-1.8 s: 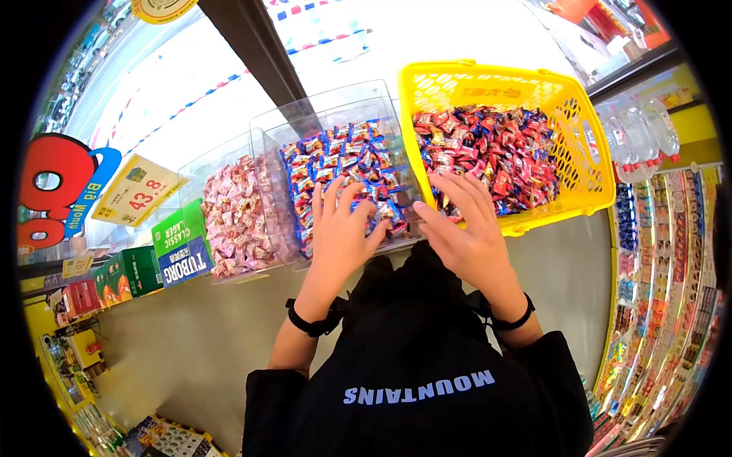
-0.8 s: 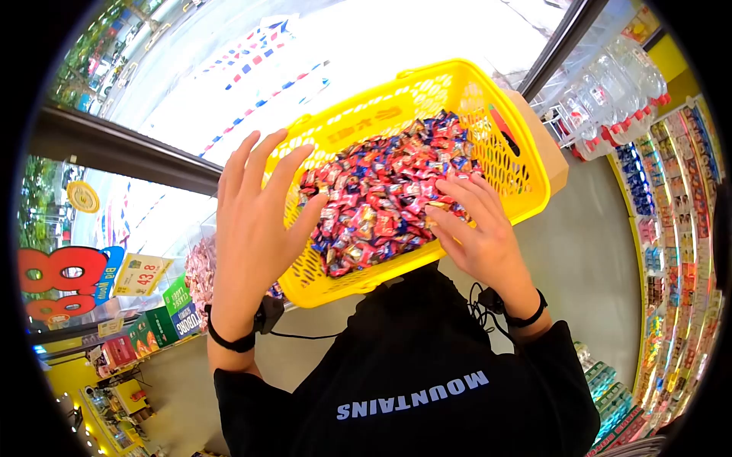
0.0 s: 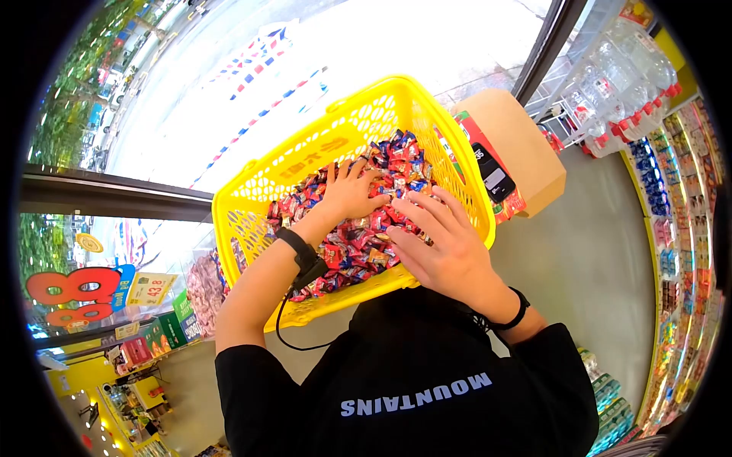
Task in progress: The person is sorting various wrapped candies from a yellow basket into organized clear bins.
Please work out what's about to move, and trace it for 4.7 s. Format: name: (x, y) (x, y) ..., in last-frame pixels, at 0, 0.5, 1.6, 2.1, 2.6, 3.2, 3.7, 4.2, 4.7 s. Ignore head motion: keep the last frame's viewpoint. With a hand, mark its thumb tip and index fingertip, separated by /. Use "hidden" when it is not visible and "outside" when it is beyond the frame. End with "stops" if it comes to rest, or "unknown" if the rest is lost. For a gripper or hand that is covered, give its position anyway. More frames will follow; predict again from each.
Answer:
pink wrapped candy: hidden hidden (344, 265) (241, 321) (218, 332) hidden hidden hidden hidden
left hand: (388, 200)/(379, 171) (379, 202)/(376, 172) (332, 310)/(338, 277) (245, 328)/(234, 315) (221, 336)/(212, 328) (203, 317)/(199, 316) (195, 320)/(184, 312) (236, 306)/(222, 291) (272, 289)/(259, 271)
right hand: (402, 250)/(397, 232) (400, 243)/(397, 226) (363, 269)/(354, 257) (249, 321)/(239, 317) (224, 333)/(216, 330) (224, 313)/(215, 310) (224, 325)/(208, 318) (276, 321)/(253, 309) (330, 291)/(309, 275)

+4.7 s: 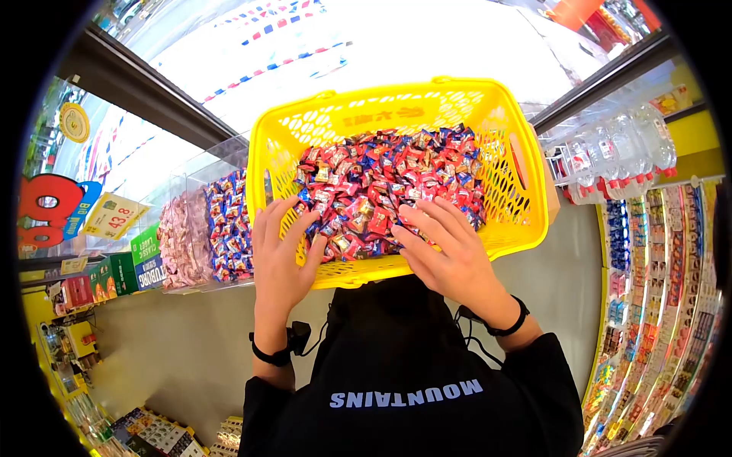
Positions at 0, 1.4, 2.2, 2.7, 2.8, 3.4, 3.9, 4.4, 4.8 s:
pink wrapped candy: hidden (396, 183) (388, 257) (339, 279) (315, 277) hidden hidden hidden hidden
left hand: (318, 240)/(313, 215) (329, 249)/(321, 223) (379, 262)/(378, 251) (330, 281)/(326, 274) (307, 283)/(300, 276) (177, 277)/(173, 274) (170, 269)/(159, 256) (272, 270)/(253, 240) (372, 249)/(375, 214)
right hand: (408, 253)/(398, 230) (393, 181)/(402, 184) (404, 265)/(406, 248) (352, 278)/(345, 267) (325, 280)/(317, 268) (313, 229)/(313, 214) (315, 230)/(311, 218) (347, 279)/(331, 258) (459, 238)/(462, 214)

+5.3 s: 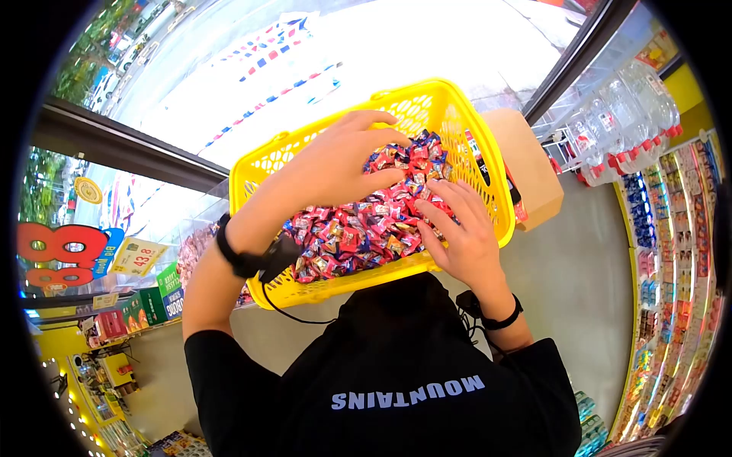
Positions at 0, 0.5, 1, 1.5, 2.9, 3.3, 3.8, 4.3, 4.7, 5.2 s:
pink wrapped candy: hidden hidden hidden (411, 238) (189, 311) hidden hidden hidden hidden hidden
left hand: (394, 176)/(404, 143) (400, 170)/(397, 165) (396, 165)/(390, 164) (399, 244)/(397, 232) (190, 319)/(183, 317) (198, 307)/(188, 300) (209, 308)/(196, 296) (282, 299)/(268, 278) (300, 278)/(285, 251) (302, 275)/(292, 248)
right hand: (424, 223)/(422, 203) (428, 220)/(424, 201) (427, 220)/(426, 201) (420, 237)/(417, 215) (237, 288)/(223, 281) (256, 270)/(250, 260) (252, 284)/(239, 269) (310, 300)/(302, 279) (369, 278)/(360, 249) (405, 183)/(396, 175)

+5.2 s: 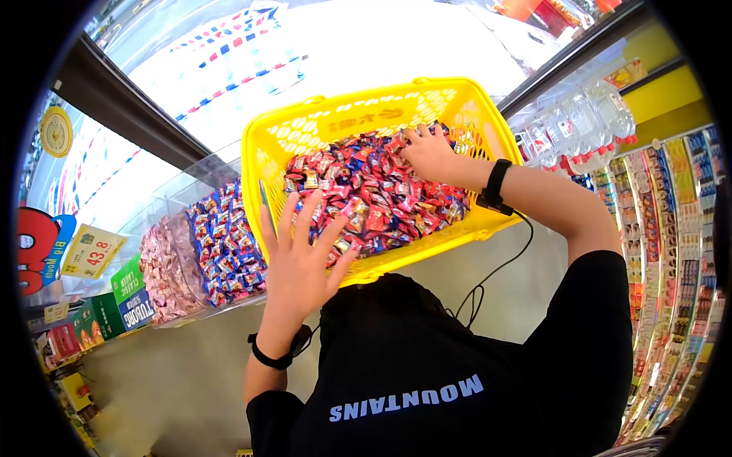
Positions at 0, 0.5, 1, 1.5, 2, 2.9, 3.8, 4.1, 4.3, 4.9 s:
pink wrapped candy: hidden (401, 158) (395, 229) (399, 254) (375, 285) (178, 345) (170, 320) hidden hidden hidden
left hand: (348, 252)/(341, 220) (345, 250)/(337, 215) (353, 260)/(355, 232) (387, 262)/(392, 251) (364, 294)/(365, 282) (184, 347)/(173, 339) (171, 327)/(163, 318) (168, 310)/(155, 297) (161, 304)/(151, 290) (248, 306)/(238, 285)
right hand: (419, 167)/(408, 159) (415, 157)/(413, 154) (412, 231)/(414, 223) (411, 259)/(413, 243) (389, 282)/(383, 271) (189, 347)/(180, 341) (187, 335)/(176, 325) (198, 320)/(185, 313) (221, 330)/(202, 317) (322, 318)/(306, 303)

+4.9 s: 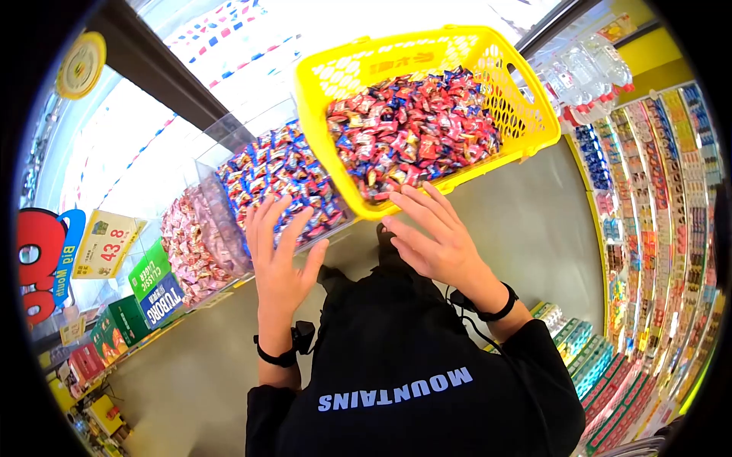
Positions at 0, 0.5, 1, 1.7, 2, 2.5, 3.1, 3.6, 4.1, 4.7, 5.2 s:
left hand: (314, 240)/(306, 212) (358, 180)/(347, 147) (361, 163)/(349, 125) (359, 162)/(349, 129) (358, 162)/(350, 129) (359, 166)/(350, 132) (361, 165)/(353, 135) (362, 167)/(356, 141) (362, 165)/(354, 143) (399, 166)/(393, 160) (409, 174)/(409, 164)
right hand: (400, 239)/(388, 220) (490, 186)/(482, 167) (408, 168)/(376, 165) (443, 159)/(401, 152) (445, 157)/(401, 148) (441, 139)/(407, 127) (408, 153)/(396, 143) (400, 159)/(403, 142) (403, 151)/(403, 145) (407, 166)/(401, 161) (433, 167)/(437, 155)

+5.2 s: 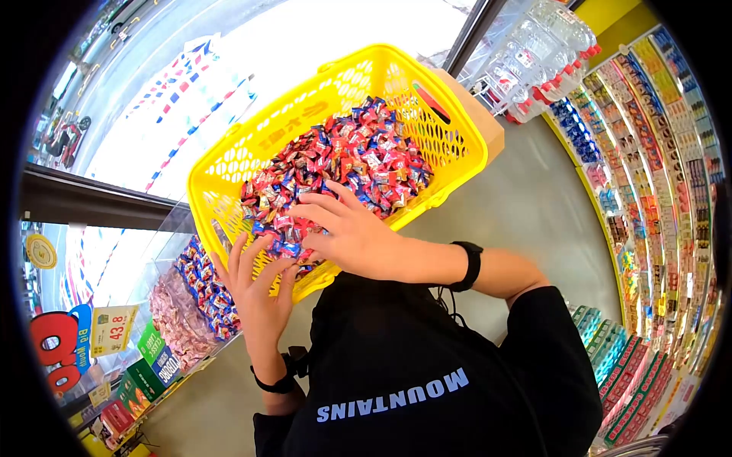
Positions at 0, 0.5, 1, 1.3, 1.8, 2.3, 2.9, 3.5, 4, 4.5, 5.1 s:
red wrapped candy: (299, 260) (307, 263) (302, 271) (276, 298) (235, 358) (222, 324) hidden hidden hidden hidden hidden
left hand: (292, 269)/(288, 262) (299, 273)/(295, 262) (295, 277)/(291, 273) (270, 303)/(263, 302) (233, 357)/(228, 357) (209, 346)/(199, 340) (215, 345)/(206, 339) (265, 320)/(242, 300) (300, 267)/(277, 240) (289, 265)/(273, 243) (289, 264)/(269, 244)
right hand: (315, 256)/(314, 245) (317, 262)/(319, 252) (318, 263)/(313, 255) (288, 294)/(286, 285) (241, 358)/(237, 352) (223, 326)/(223, 320) (240, 317)/(233, 309) (289, 321)/(266, 303) (357, 258)/(344, 228) (303, 234)/(287, 213) (306, 203)/(305, 186)

